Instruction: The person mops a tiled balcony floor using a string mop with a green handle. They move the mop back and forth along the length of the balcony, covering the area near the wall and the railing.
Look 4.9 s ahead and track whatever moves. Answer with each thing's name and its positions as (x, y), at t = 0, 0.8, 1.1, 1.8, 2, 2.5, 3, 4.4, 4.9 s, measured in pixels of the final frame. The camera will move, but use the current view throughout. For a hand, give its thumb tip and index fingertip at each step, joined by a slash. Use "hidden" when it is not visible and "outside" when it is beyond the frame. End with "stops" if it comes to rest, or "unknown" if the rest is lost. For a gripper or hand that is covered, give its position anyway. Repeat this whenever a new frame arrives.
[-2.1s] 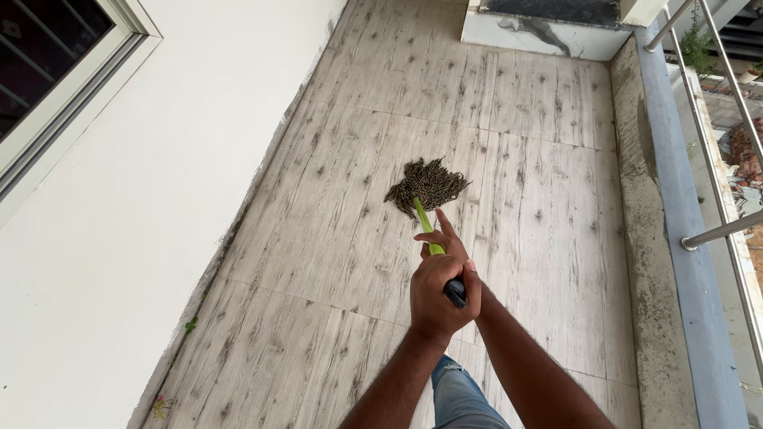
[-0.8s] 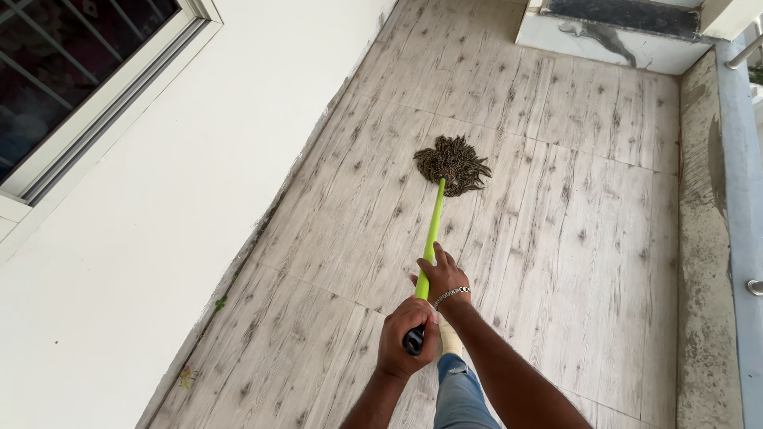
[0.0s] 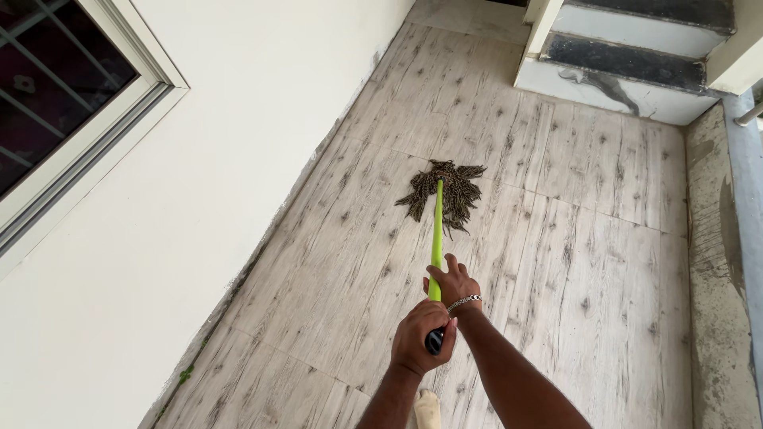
string mop with green handle: (438, 229) (402, 347) outside (418, 275) (425, 250) (413, 349) outside (594, 385) outside
left hand: (453, 320)/(443, 327) outside outside (436, 363)/(426, 371) (445, 318)/(435, 328) outside outside outside outside
right hand: (426, 281)/(429, 270) (393, 394)/(396, 374) outside (411, 315)/(415, 297) (419, 288)/(421, 271) (395, 383)/(396, 366) outside (561, 410)/(555, 390) outside

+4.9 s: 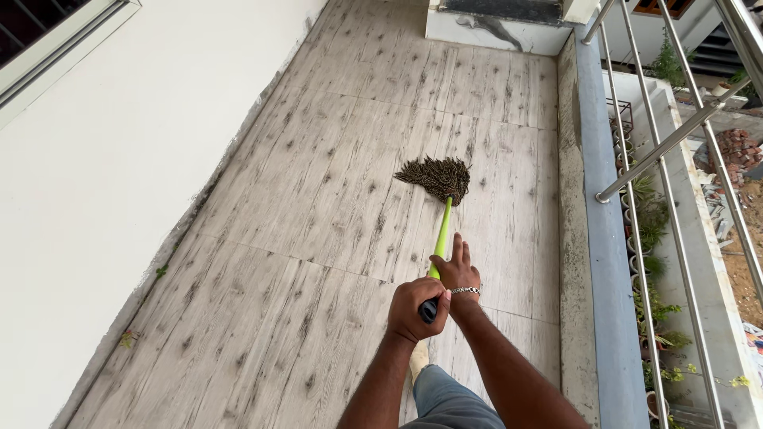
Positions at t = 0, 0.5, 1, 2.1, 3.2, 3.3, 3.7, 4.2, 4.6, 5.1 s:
string mop with green handle: (444, 231) (461, 186) (483, 103) (478, 223) (556, 97) (560, 100) (559, 162) (547, 256) (577, 208) (590, 123)
left hand: (448, 291)/(440, 299) (462, 222)/(458, 228) (500, 142)/(495, 144) (477, 306)/(471, 309) (566, 121)/(564, 126) (570, 127)/(567, 131) (563, 205)/(560, 210) (543, 327)/(539, 330) (591, 282)/(586, 284) (608, 163)/(604, 165)
right hand: (437, 274)/(433, 261) (448, 230)/(444, 213) (470, 156)/(466, 149) (462, 287)/(453, 273) (538, 152)/(529, 139) (540, 155)/(530, 144) (533, 220)/(525, 204) (510, 305)/(511, 281) (545, 268)/(546, 243) (567, 179)/(561, 154)

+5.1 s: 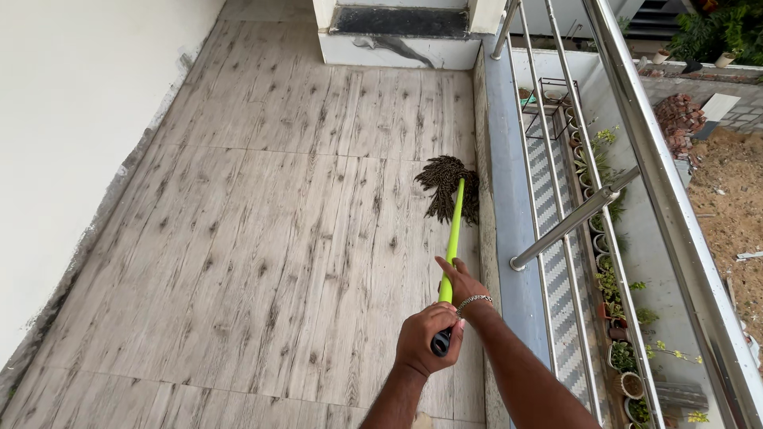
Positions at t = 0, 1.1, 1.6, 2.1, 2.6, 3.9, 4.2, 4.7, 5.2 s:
string mop with green handle: (454, 232) outside (412, 330) (425, 226) (290, 335) (6, 397) (22, 380) (51, 336) (39, 261)
left hand: (459, 323)/(455, 325) outside outside (455, 327)/(446, 331) outside (61, 426)/outside (68, 404)/(70, 420) (116, 323)/(122, 338) (110, 210)/(118, 221)
right hand: (445, 288)/(438, 255) outside (412, 381)/(413, 362) (428, 292)/(424, 276) (302, 396)/(295, 385) (84, 408)/(104, 387) (122, 392)/(106, 392) (137, 349)/(120, 341) (135, 269)/(116, 269)

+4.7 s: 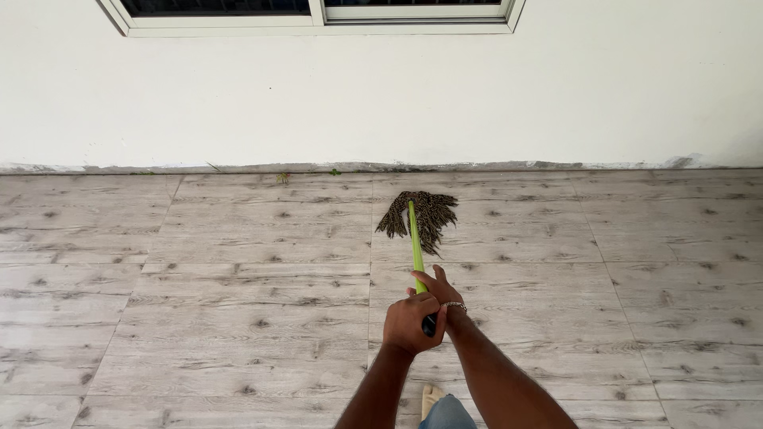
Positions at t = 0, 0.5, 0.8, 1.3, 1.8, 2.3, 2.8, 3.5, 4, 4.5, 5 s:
string mop with green handle: (416, 242) (467, 200) (491, 204) (538, 232) (561, 182) (543, 143) (551, 131) (733, 222) outside outside outside
left hand: (442, 306)/(430, 315) (538, 249)/(529, 259) (568, 239)/(561, 250) (633, 263)/(637, 276) (649, 168)/(654, 180) (607, 125)/(612, 135) (615, 109)/(621, 115) outside outside outside outside
right hand: (410, 289)/(413, 271) (471, 252)/(467, 238) (489, 244)/(483, 235) (534, 283)/(524, 277) (570, 207)/(547, 198) (552, 170)/(534, 169) (550, 165)/(544, 170) (710, 253)/(723, 266) outside outside outside

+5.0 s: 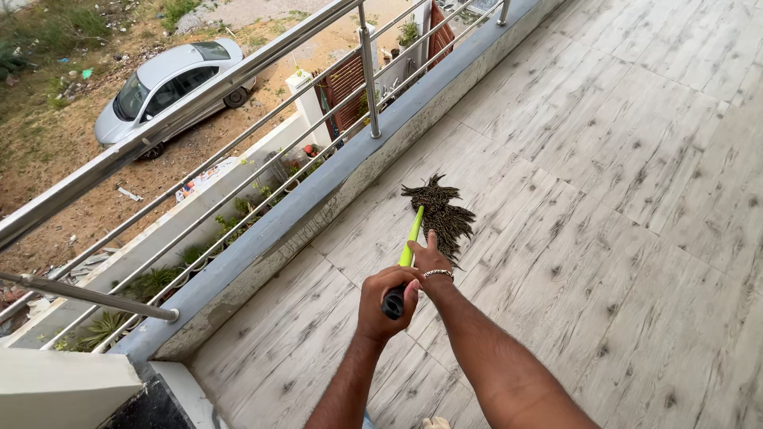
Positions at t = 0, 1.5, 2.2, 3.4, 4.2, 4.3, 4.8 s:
string mop with green handle: (414, 234) (549, 181) (528, 206) (550, 208) (423, 159) (411, 155) (495, 177)
left hand: (416, 283)/(417, 283) (526, 183)/(523, 181) (491, 262)/(485, 266) (520, 272)/(514, 271) (412, 219)/(397, 199) (404, 214)/(389, 193) (470, 235)/(463, 208)
right hand: (413, 263)/(408, 241) (527, 203)/(541, 196) (522, 249)/(516, 263) (513, 244)/(526, 252) (403, 210)/(417, 199) (393, 203)/(401, 192) (465, 216)/(477, 208)

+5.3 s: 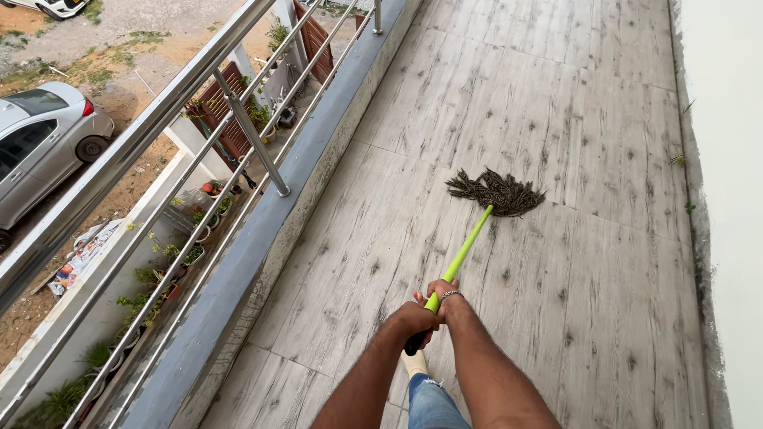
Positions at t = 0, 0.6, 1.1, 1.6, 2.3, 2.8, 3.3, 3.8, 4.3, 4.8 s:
string mop with green handle: (466, 248) (306, 262) (373, 272) (445, 297) (312, 265) (359, 285) (417, 356) (283, 373) (378, 396) outside
left hand: (439, 326)/(433, 327) (321, 357)/(301, 327) (365, 373)/(354, 332) (395, 387)/(400, 366) (321, 362)/(312, 338) (352, 397)/(354, 383) outside outside outside outside
right hand: (429, 294)/(443, 282) (302, 321)/(307, 296) (355, 328)/(366, 302) (393, 342)/(414, 327) (308, 331)/(317, 298) (345, 345)/(354, 315) (374, 402)/(397, 378) outside/(307, 396) outside/(393, 412) outside

